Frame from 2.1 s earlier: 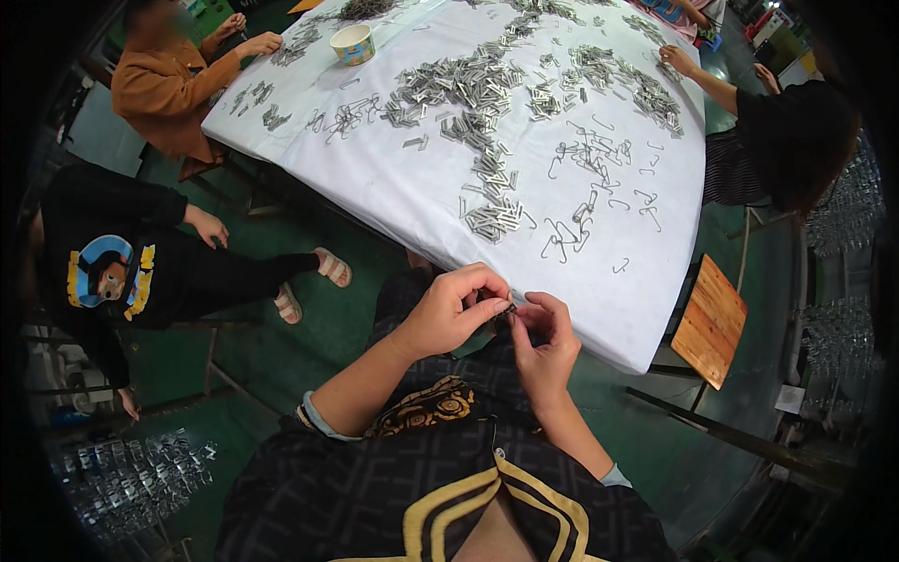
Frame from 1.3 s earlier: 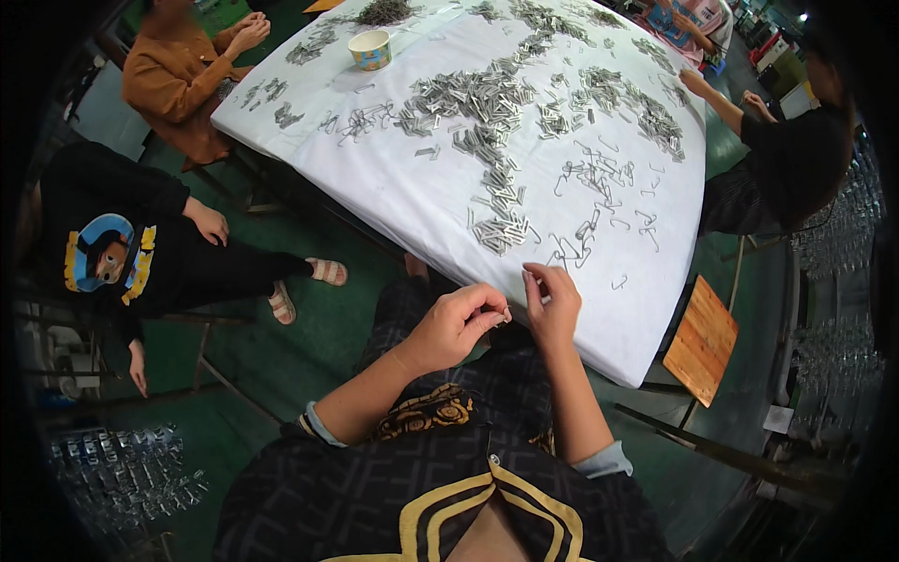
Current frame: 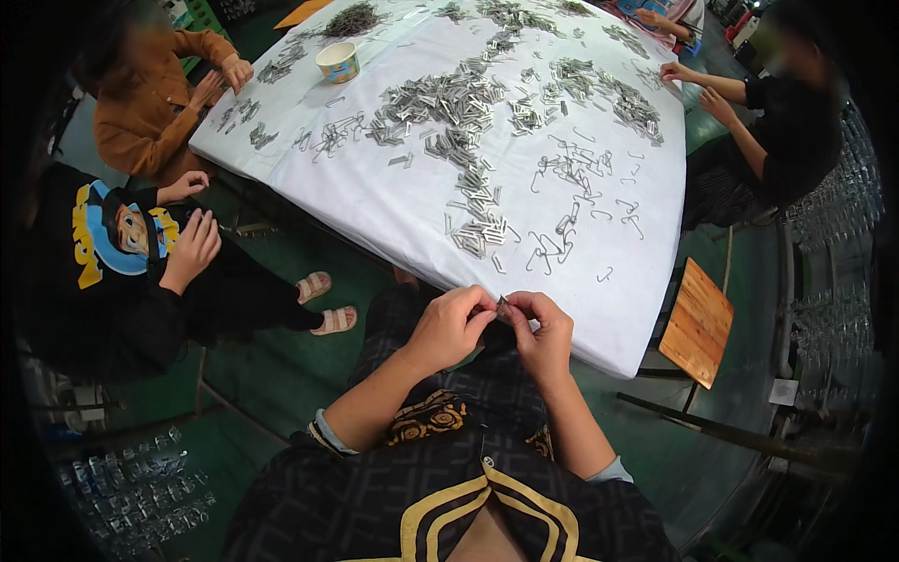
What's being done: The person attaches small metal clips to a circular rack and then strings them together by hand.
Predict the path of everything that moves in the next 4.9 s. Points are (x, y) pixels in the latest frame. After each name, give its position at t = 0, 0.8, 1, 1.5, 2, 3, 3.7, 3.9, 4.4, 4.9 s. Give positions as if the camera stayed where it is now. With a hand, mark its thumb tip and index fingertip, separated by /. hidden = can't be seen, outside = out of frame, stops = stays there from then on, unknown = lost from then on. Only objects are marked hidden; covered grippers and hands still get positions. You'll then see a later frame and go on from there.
long chain of metal clips and wire hooks: (501, 313) (501, 332) (502, 332) (507, 322) (503, 314) (491, 298) (506, 317) stops
small wire S-hook: (513, 232) (550, 244) (550, 246) (508, 306) (504, 298) hidden hidden hidden hidden hidden
small wire S-hook: (534, 260) (534, 260) (534, 260) (534, 260) (534, 260) (534, 260) (541, 262) (543, 263) (546, 264) (527, 241)
left hand: (492, 314)/(488, 307) (532, 256)/(529, 257) (525, 249)/(522, 249) (501, 310)/(499, 307) (496, 300)/(502, 295) (481, 309)/(479, 302) (529, 244)/(527, 243) (533, 246)/(530, 245) (532, 246)/(529, 244) (518, 251)/(515, 246)
right hand: (508, 309)/(510, 300) (505, 335)/(509, 330) (506, 334)/(510, 329) (513, 321)/(518, 316) (507, 311)/(512, 305) (500, 293)/(499, 290) (514, 312)/(514, 309) (515, 311)/(515, 309) (507, 313)/(505, 310) (512, 306)/(512, 304)

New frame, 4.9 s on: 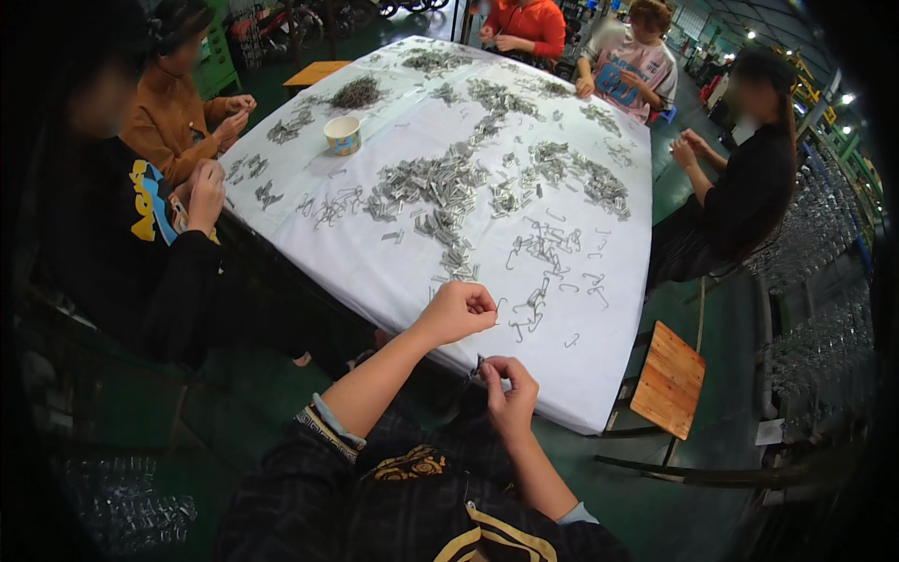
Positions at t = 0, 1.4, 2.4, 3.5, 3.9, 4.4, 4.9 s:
left hand: (492, 319)/(489, 314) (320, 326)/(314, 321) unknown
right hand: (487, 366)/(486, 364) (434, 332)/(439, 295) unknown

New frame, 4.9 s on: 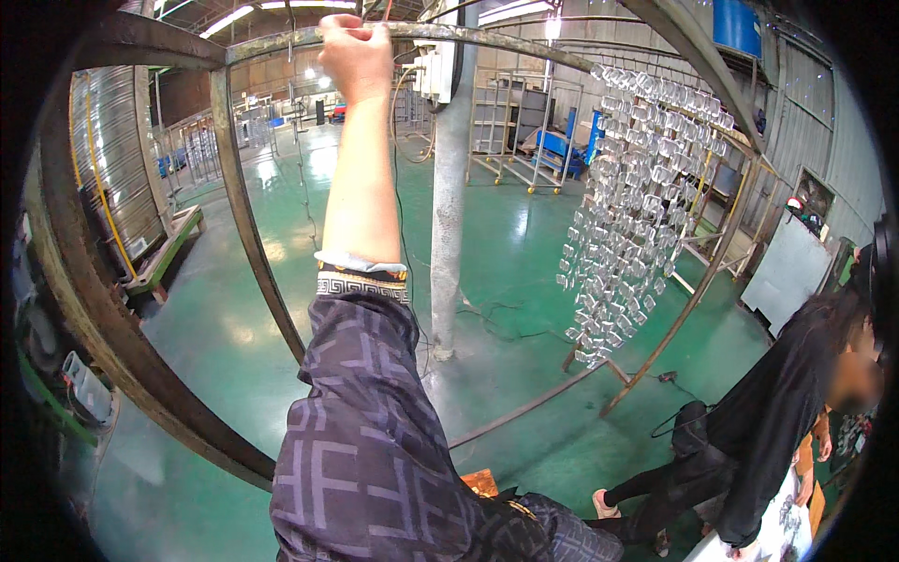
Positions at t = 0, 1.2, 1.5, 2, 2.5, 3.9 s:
long chain of metal clips and wire hooks: (306, 197) (330, 249) (291, 274) (316, 264) hidden (347, 246)
left hand: (382, 25)/(357, 24) (296, 23)/(272, 28) (274, 30)/(249, 33) (295, 34)/(269, 34) (448, 58)/(427, 59) (638, 70)/(632, 70)

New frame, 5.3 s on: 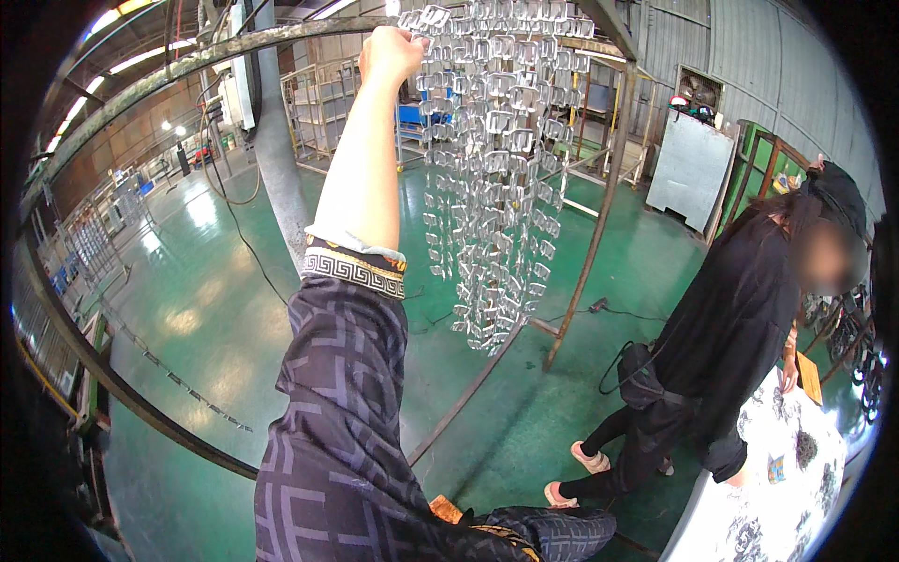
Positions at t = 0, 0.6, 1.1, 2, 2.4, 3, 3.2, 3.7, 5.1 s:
short string of shiny metal buckles: (427, 31) (429, 30) (415, 28) (432, 32) (434, 45) (406, 67) stops
left hand: (425, 43)/(408, 39) (430, 41)/(413, 36) (419, 45)/(402, 43) outside/(421, 6) (441, 25)/(421, 20) (418, 45)/(398, 46) (411, 41)/(395, 43) (410, 39)/(394, 38) (414, 47)/(396, 45)

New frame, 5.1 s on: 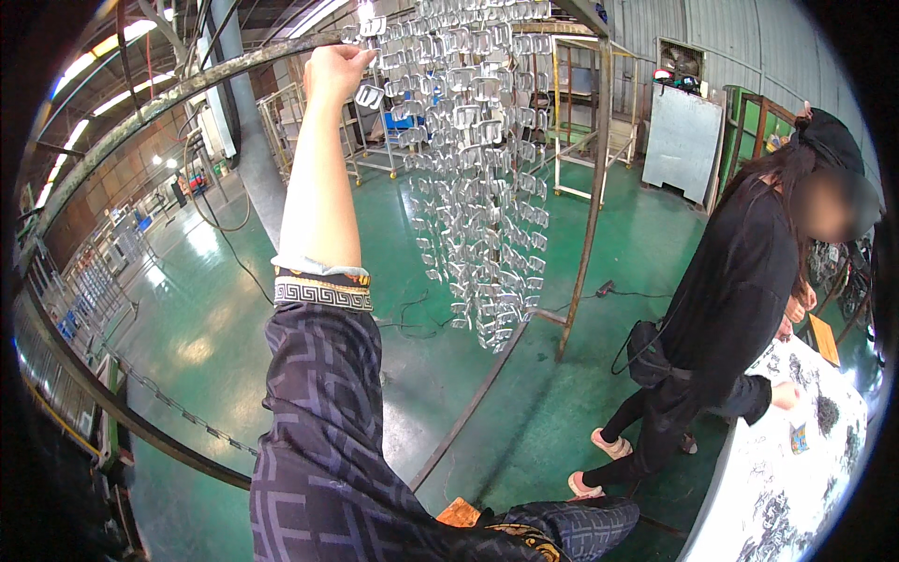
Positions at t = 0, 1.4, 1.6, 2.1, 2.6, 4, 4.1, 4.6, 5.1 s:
short string of shiny metal buckles: (369, 77) (383, 59) (388, 74) (365, 85) (365, 85) (371, 88) (371, 88) (369, 88) (376, 91)
left hand: (376, 55)/(359, 56) (377, 27)/(361, 25) (383, 51)/(366, 48) (358, 58)/(341, 55) (360, 57)/(344, 53) (365, 58)/(351, 57) (365, 59)/(351, 58) (363, 58)/(342, 64) (368, 59)/(352, 57)

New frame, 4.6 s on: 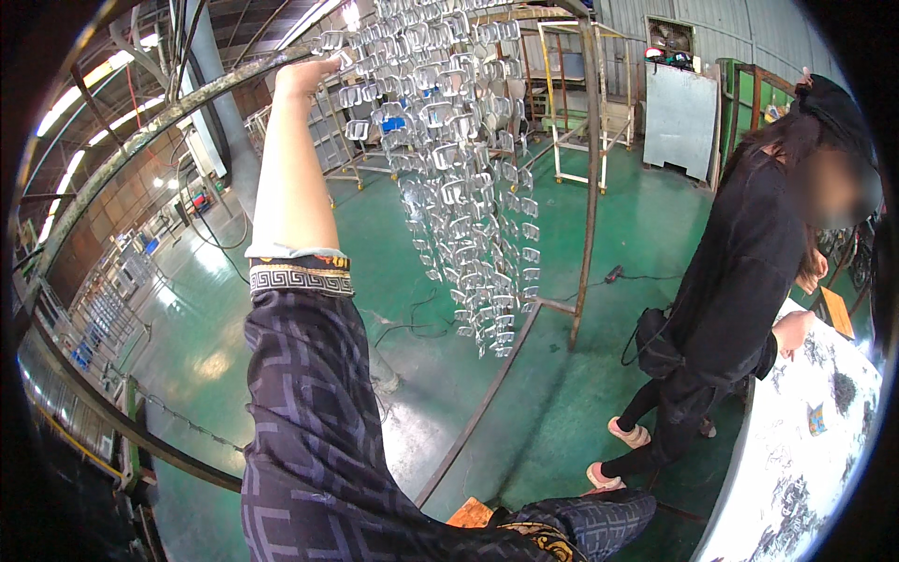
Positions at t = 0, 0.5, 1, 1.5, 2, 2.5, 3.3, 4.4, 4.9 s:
short string of shiny metal buckles: (351, 93) (358, 95) (352, 98) (367, 94) (351, 87) (336, 112) (335, 107) hidden hidden
left hand: (341, 63)/(323, 71) (346, 64)/(331, 64) (340, 67)/(326, 66) (347, 30)/(335, 36) (349, 14)/(343, 18) (337, 75)/(330, 77) (334, 59)/(323, 60) unknown

